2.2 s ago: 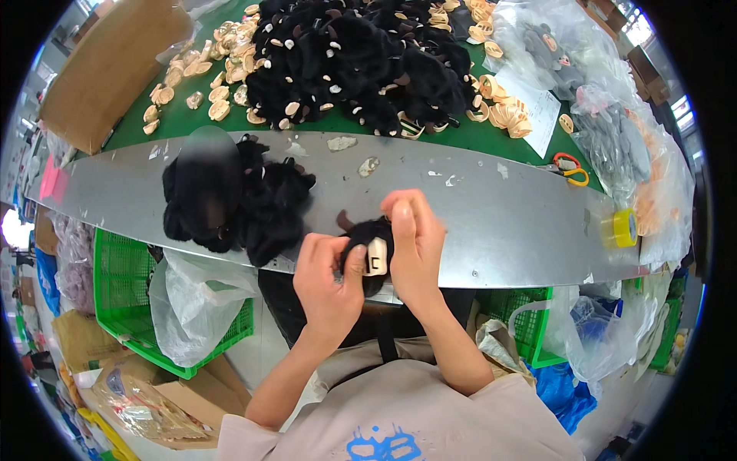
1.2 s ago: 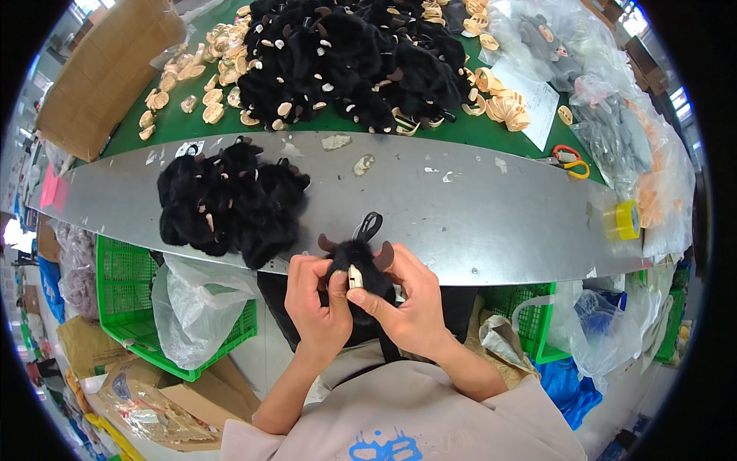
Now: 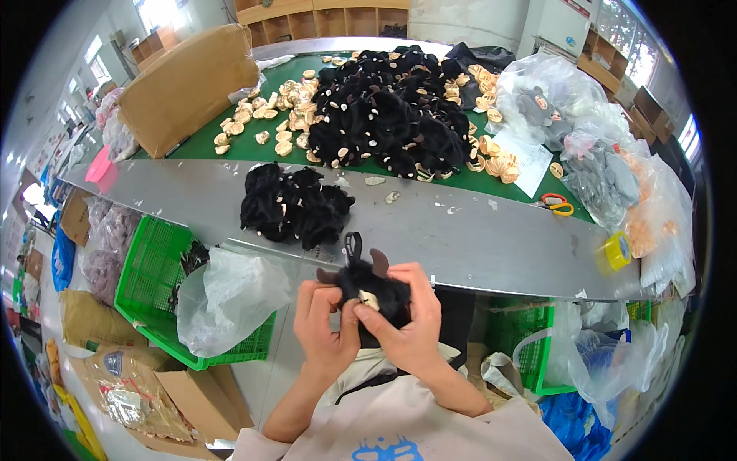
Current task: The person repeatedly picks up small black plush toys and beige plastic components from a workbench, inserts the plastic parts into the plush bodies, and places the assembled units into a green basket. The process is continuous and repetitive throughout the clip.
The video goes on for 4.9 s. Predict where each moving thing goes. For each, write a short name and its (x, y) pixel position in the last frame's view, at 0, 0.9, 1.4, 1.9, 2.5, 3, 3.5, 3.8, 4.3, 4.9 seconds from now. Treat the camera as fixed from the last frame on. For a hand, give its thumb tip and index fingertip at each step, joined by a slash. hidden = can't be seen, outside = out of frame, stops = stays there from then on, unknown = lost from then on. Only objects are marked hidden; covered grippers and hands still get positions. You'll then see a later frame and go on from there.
black plush toy with brown horns: (371, 293) (449, 284) (363, 226) (296, 200) stops
black plush toy with brown horns: (440, 141) (440, 141) (440, 141) (440, 141) (440, 141) (440, 141) (440, 141) (440, 141) (421, 141) (399, 263)
gold and beige domed plastic piece: hidden hidden hidden hidden hidden hidden (371, 183) (461, 148) (452, 158) (431, 248)
left hand: (354, 300)/(343, 302) (444, 287)/(434, 273) (361, 231)/(346, 194) (307, 213)/(292, 180) (336, 246)/(325, 219) (364, 284)/(365, 269) (378, 279)/(378, 270) (370, 274)/(370, 268) (371, 253)/(363, 234) (392, 275)/(391, 254)
right hand: (359, 308)/(386, 277) (462, 287)/(473, 284) (443, 247)/(446, 243) (358, 184)/(355, 181) (322, 171)/(329, 164) (335, 170)/(345, 164) (370, 185)/(372, 171) (445, 145)/(453, 137) (429, 157)/(434, 152) (414, 240)/(414, 246)

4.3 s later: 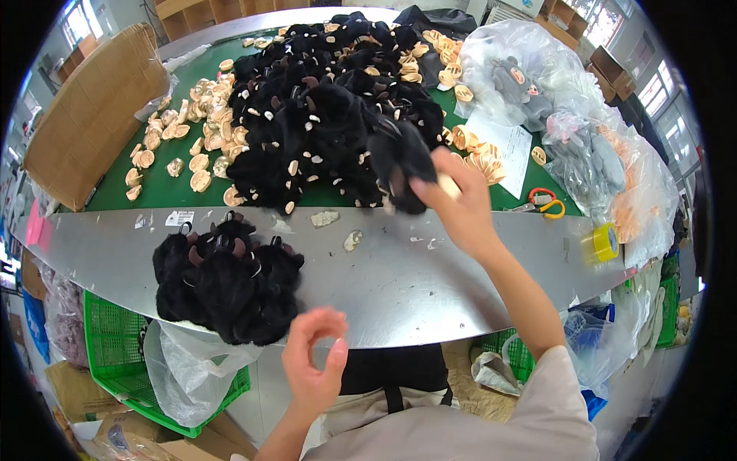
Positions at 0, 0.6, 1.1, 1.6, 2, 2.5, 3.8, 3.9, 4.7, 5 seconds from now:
black plush toy with brown horns: (400, 159) (386, 340) (337, 342) (340, 343) (338, 347) (339, 351) (310, 363) (305, 368) (330, 364) (355, 366)
gold and beige domed plastic piece: (448, 186) (426, 319) (424, 335) (406, 356) (399, 348) (396, 345) (356, 368) (352, 372) (361, 386) (388, 367)
left hand: (349, 345)/(333, 313) (380, 361)/(372, 320) (334, 335)/(328, 308) (362, 348)/(336, 307) (349, 347)/(337, 317) (348, 347)/(341, 321) (333, 377)/(322, 367) (330, 382)/(320, 372) (333, 372)/(337, 365) (343, 363)/(347, 361)
right hand: (413, 186)/(419, 174) (402, 314)/(403, 317) (422, 336)/(414, 319) (402, 351)/(406, 322) (386, 354)/(385, 326) (382, 346)/(380, 322) (337, 374)/(339, 350) (333, 380)/(337, 355) (347, 399)/(343, 369) (360, 378)/(373, 348)

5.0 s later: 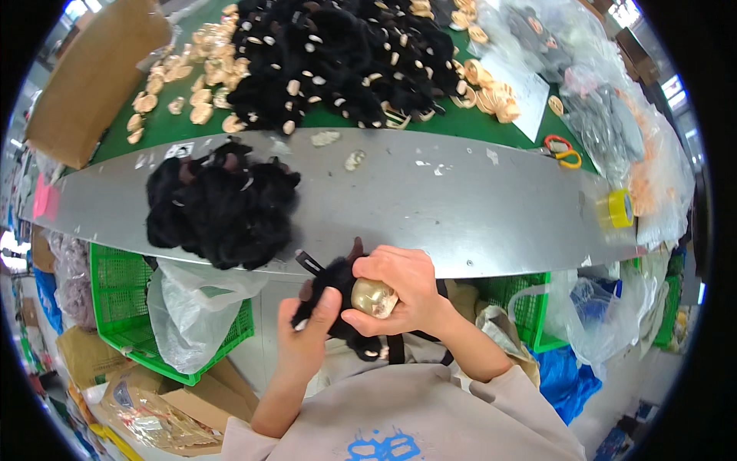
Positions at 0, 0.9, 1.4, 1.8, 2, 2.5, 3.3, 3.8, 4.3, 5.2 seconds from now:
black plush toy with brown horns: (340, 297) (353, 278) (348, 278) (344, 276) (339, 272) (338, 279) (351, 284) (358, 278) (361, 296) (352, 322)
gold and beige domed plastic piece: (374, 297) (389, 265) (384, 274) (379, 264) (365, 261) (367, 279) (375, 298) (375, 293) hidden hidden
left hand: (326, 293)/(332, 292) (372, 300)/(363, 275) (352, 284)/(343, 254) (351, 281)/(338, 278) (351, 279)/(336, 275) (356, 291)/(341, 266) (357, 303)/(346, 279) (357, 299)/(351, 275) (347, 300)/(342, 294) (342, 322)/(334, 305)
right hand: (343, 310)/(357, 273) (397, 265)/(376, 249) (362, 286)/(377, 249) (352, 267)/(372, 229) (356, 269)/(361, 229) (372, 299)/(369, 257) (381, 318)/(355, 270) (380, 312)/(369, 274) (383, 318)/(382, 305) (370, 341)/(376, 319)

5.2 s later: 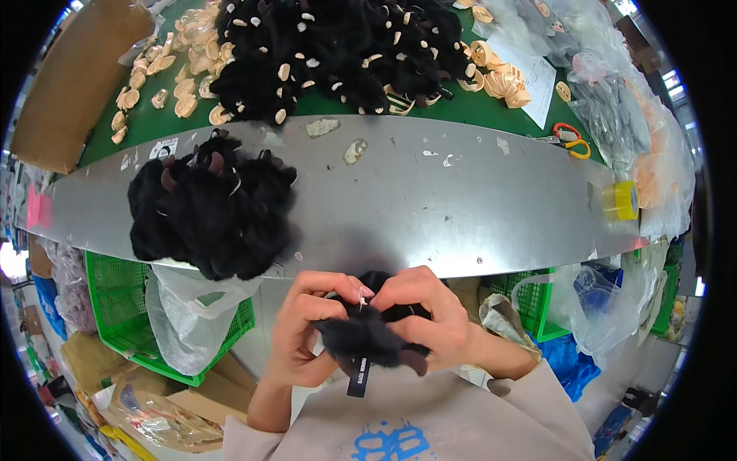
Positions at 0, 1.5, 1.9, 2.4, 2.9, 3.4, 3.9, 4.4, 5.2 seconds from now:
black plush toy with brown horns: (366, 331) (404, 382) (399, 367) (409, 339) (406, 343) (404, 321) (382, 316) (407, 323) (382, 334)
left hand: (355, 331)/(347, 317) (394, 382)/(392, 365) (386, 365)/(382, 346) (393, 348)/(374, 330) (380, 350)/(399, 312) (412, 326)/(382, 306) (404, 310)/(353, 288) (393, 331)/(407, 325) (367, 346)/(396, 354)
right hand: (384, 348)/(392, 328) (410, 414)/(422, 382) (398, 396)/(418, 370) (407, 362)/(413, 334) (417, 362)/(421, 339) (404, 330)/(421, 312) (379, 350)/(398, 326) (404, 321)/(419, 306) (385, 338)/(380, 301)

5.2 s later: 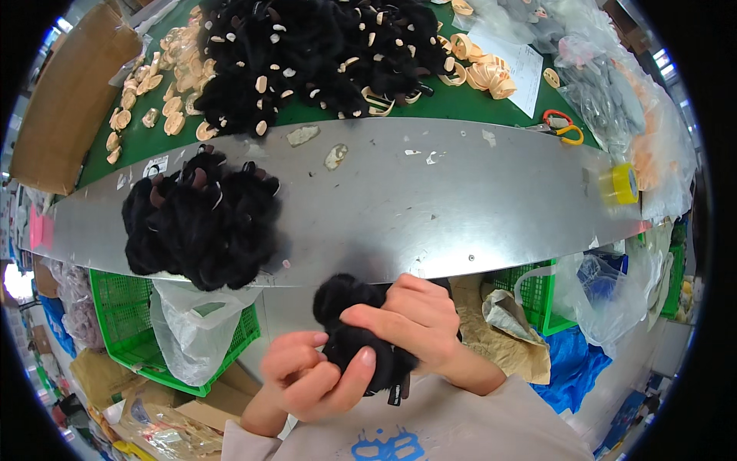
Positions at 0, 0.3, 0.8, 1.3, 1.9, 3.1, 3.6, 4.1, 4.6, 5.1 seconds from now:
black plush toy with brown horns: (362, 340) (357, 338) (354, 347) (357, 323) (359, 300) (350, 281) (364, 294) (361, 350) (339, 323) (334, 299)
beige slotted plastic piece: hidden hidden hidden hidden hidden (450, 71) (404, 232) (364, 339) (364, 327) (351, 304)
left hand: (350, 352)/(376, 359) (344, 343)/(369, 351) (343, 359)/(362, 364) (350, 328)/(327, 311) (366, 333)/(335, 254) (339, 307)/(320, 269) (351, 308)/(346, 281) (360, 345)/(358, 317) (371, 328)/(336, 302) (348, 300)/(309, 279)
right hand: (366, 343)/(354, 308) (360, 339)/(343, 306) (356, 352)/(325, 315) (363, 328)/(354, 285) (359, 320)/(362, 266) (442, 85)/(463, 66) (424, 245)/(405, 196) (399, 329)/(346, 315) (365, 325)/(355, 310) (336, 240)/(349, 273)

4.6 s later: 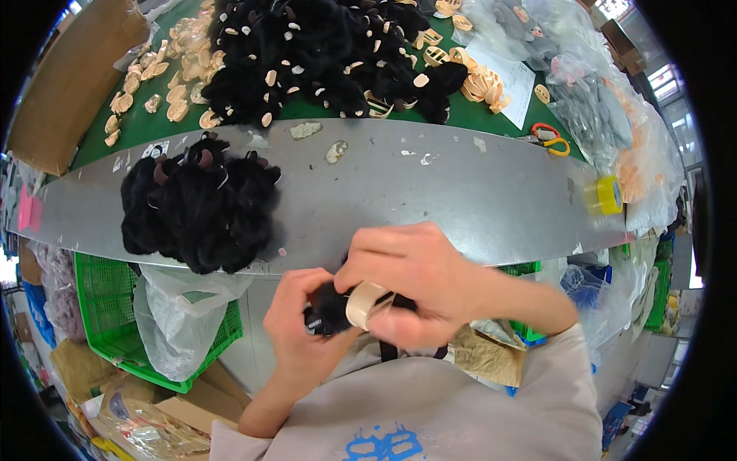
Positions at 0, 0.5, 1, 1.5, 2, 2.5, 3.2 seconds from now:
black plush toy with brown horns: (337, 309) (335, 285) (335, 273) (343, 243) (325, 236) (313, 223) (362, 225)
beige slotted plastic piece: (370, 305) (355, 285) (351, 268) (346, 251) hidden hidden hidden
left hand: (369, 316)/(336, 287) (348, 287)/(311, 263) (310, 281)/(320, 257) (342, 255)/(327, 261) (330, 243)/(324, 248) (322, 233)/(318, 236) (342, 230)/(334, 235)
right hand: (372, 301)/(360, 289) (347, 220)/(353, 257) (327, 279)/(371, 267) (361, 229)/(351, 228) (343, 205)/(338, 213) (334, 188)/(330, 199) (354, 205)/(363, 193)

